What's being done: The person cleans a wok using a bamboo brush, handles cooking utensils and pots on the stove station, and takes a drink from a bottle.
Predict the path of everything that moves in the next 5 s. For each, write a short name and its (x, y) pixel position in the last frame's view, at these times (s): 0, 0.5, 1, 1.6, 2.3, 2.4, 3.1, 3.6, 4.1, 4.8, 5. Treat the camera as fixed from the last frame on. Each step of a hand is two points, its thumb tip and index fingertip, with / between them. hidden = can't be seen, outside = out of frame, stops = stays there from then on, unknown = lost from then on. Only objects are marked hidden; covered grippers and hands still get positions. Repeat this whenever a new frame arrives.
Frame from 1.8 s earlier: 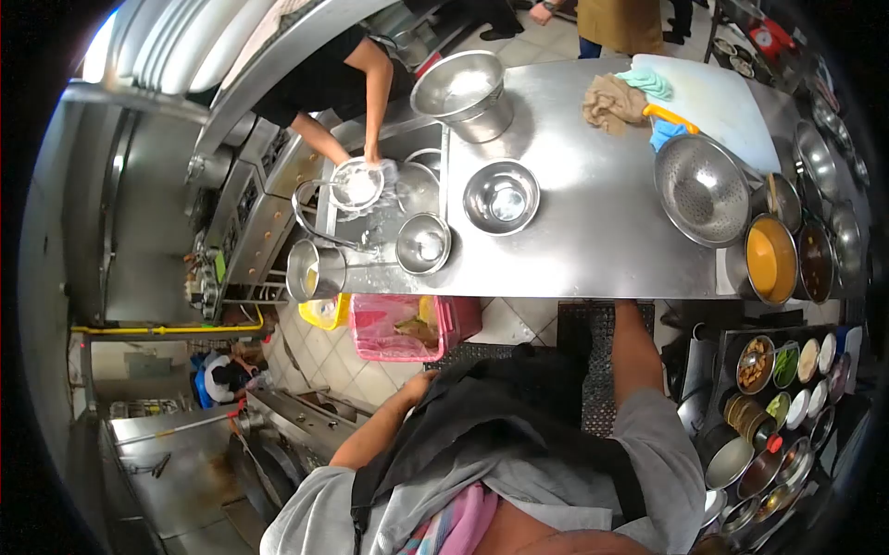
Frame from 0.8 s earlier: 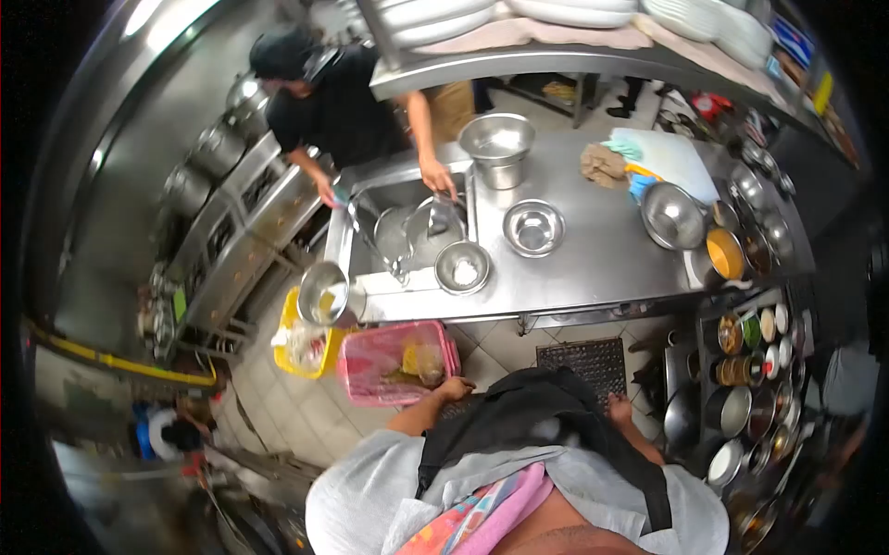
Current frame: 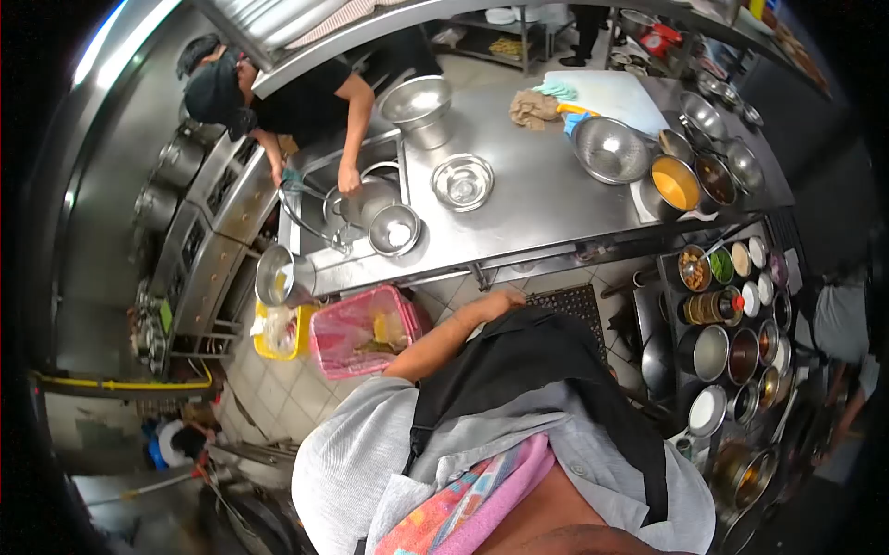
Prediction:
long steel ladle with wooden grip: hidden hidden hidden (392, 550) (392, 550) (392, 550) (392, 550) (392, 550) (392, 550) outside outside
left hand: (514, 306)/(522, 301) (487, 358)/(481, 354) (586, 290)/(588, 290) (597, 286)/(595, 288) (580, 315)/(576, 321) (590, 330)/(572, 332) (628, 337)/(623, 331) (619, 314)/(619, 317) (614, 316)/(614, 318) (619, 361)/(616, 362) (610, 377)/(606, 377)
right hand: (592, 362)/(597, 360) (632, 333)/(632, 334) (624, 390)/(617, 392) (564, 391)/(560, 402) (547, 434)/(545, 429) (534, 446)/(532, 441) (513, 368)/(510, 371) (528, 352)/(524, 349) (499, 353)/(498, 349) outside/(422, 550) outside

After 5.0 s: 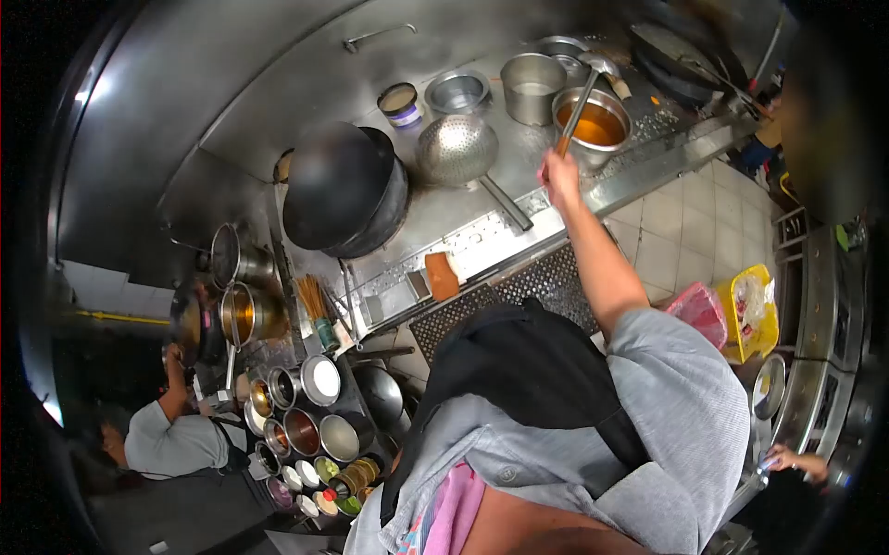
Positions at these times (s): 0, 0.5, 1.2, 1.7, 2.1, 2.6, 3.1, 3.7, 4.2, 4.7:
long steel ladle with wooden grip: (579, 107) (466, 51) (435, 72) (432, 77) (432, 81) (460, 94) (483, 85) (476, 67) (488, 77) (501, 40)
left hand: (432, 394)/(435, 391) (440, 367)/(444, 364) (426, 341)/(431, 337) (416, 333)/(422, 327) (430, 219)/(439, 212) (473, 130)/(472, 128) (489, 93)/(488, 93) (494, 93)/(491, 91) (488, 83)/(486, 83) (503, 51)/(504, 52)
right hand: (544, 156)/(546, 158) (469, 84)/(470, 84) (454, 118)/(455, 114) (451, 118)/(449, 110) (441, 138)/(437, 131) (569, 182)/(558, 173) (695, 314)/(693, 318) (675, 239)/(673, 243) (682, 296)/(683, 294) (678, 252)/(676, 254)

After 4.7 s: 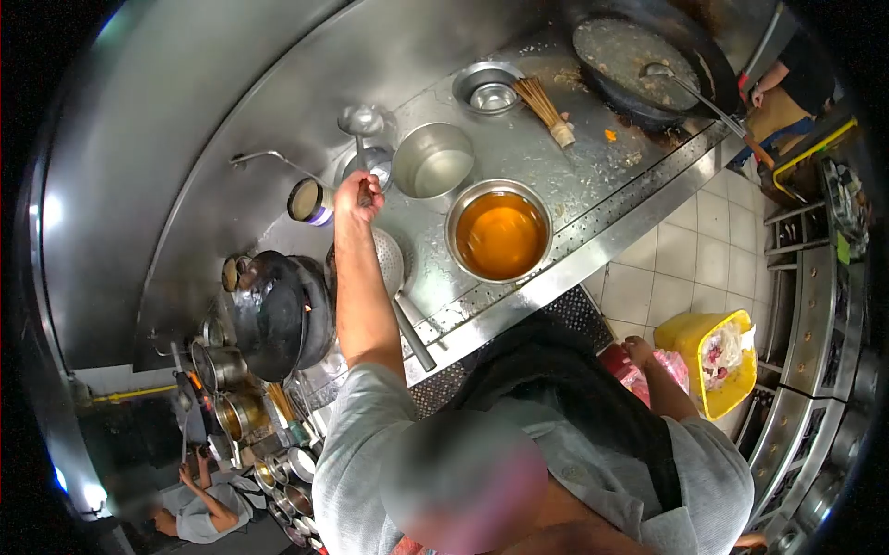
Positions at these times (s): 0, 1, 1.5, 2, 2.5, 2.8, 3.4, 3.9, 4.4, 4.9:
long steel ladle with wooden grip: (361, 155) (368, 188) (368, 165) (366, 154) (365, 202) (384, 185) (370, 179) (361, 189) (430, 110) (501, 113)
bamboo wok brush with pale handle: (543, 111) (543, 111) (543, 111) (543, 111) (543, 111) (542, 110) (518, 71) (501, 94) stops
left hand: (366, 172)/(366, 176) (363, 202)/(362, 206) (375, 197)/(374, 196) (396, 237)/(370, 212) (384, 237)/(375, 227) (391, 204)/(390, 206) (370, 211)/(372, 218) (374, 218)/(372, 222) (420, 150)/(418, 149) (506, 174)/(487, 150)
right hand: (622, 343)/(623, 340) (634, 353)/(636, 346) (629, 345)/(629, 343) (635, 332)/(637, 333) (595, 167)/(597, 165) (559, 132)/(571, 125) (521, 75)/(531, 87) (522, 85)/(528, 88) (591, 189)/(590, 178) (610, 212)/(610, 197)

